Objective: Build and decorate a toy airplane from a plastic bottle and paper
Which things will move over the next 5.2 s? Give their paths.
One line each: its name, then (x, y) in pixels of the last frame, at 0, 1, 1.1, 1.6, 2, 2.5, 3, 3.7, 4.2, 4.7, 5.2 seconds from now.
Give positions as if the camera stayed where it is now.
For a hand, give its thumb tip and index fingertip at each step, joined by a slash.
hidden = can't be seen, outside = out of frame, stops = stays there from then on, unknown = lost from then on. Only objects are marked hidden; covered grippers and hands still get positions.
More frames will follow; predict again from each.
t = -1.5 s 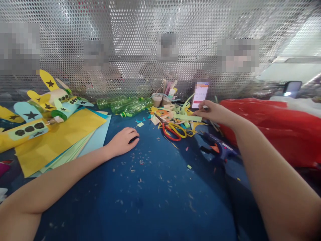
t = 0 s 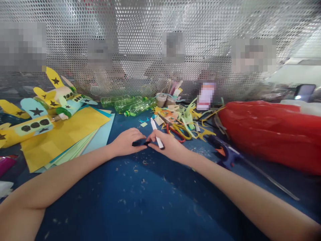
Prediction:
white marker pen: (157, 134) (160, 137) (159, 136) (153, 134) (152, 136) (154, 132) (191, 118) hidden hidden hidden hidden
black marker cap: (139, 142) (138, 129) (139, 130) (139, 131) (140, 133) (141, 130) hidden hidden hidden hidden hidden
yellow-topped bunch of colored paper sheets: (65, 137) (65, 137) (65, 137) (65, 137) (65, 137) (65, 137) (58, 137) (58, 136) (57, 135) (55, 135) (53, 134)
left hand: (147, 146)/(146, 140) (138, 131)/(141, 130) (138, 131)/(142, 130) (140, 132)/(142, 131) (141, 135)/(142, 135) (140, 133)/(143, 128) (110, 123)/(104, 122) unknown
right hand: (151, 144)/(154, 142) (159, 133)/(163, 137) (158, 133)/(162, 138) (152, 135)/(152, 133) (152, 137)/(151, 137) (157, 129)/(157, 129) (192, 120)/(189, 119) (169, 124)/(169, 124) (159, 135)/(158, 136) (158, 137)/(158, 138) (157, 137)/(158, 138)

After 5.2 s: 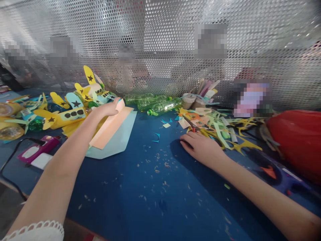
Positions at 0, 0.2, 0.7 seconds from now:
left hand: (115, 112)/(118, 100) (119, 114)/(121, 115) (119, 118)/(120, 118)

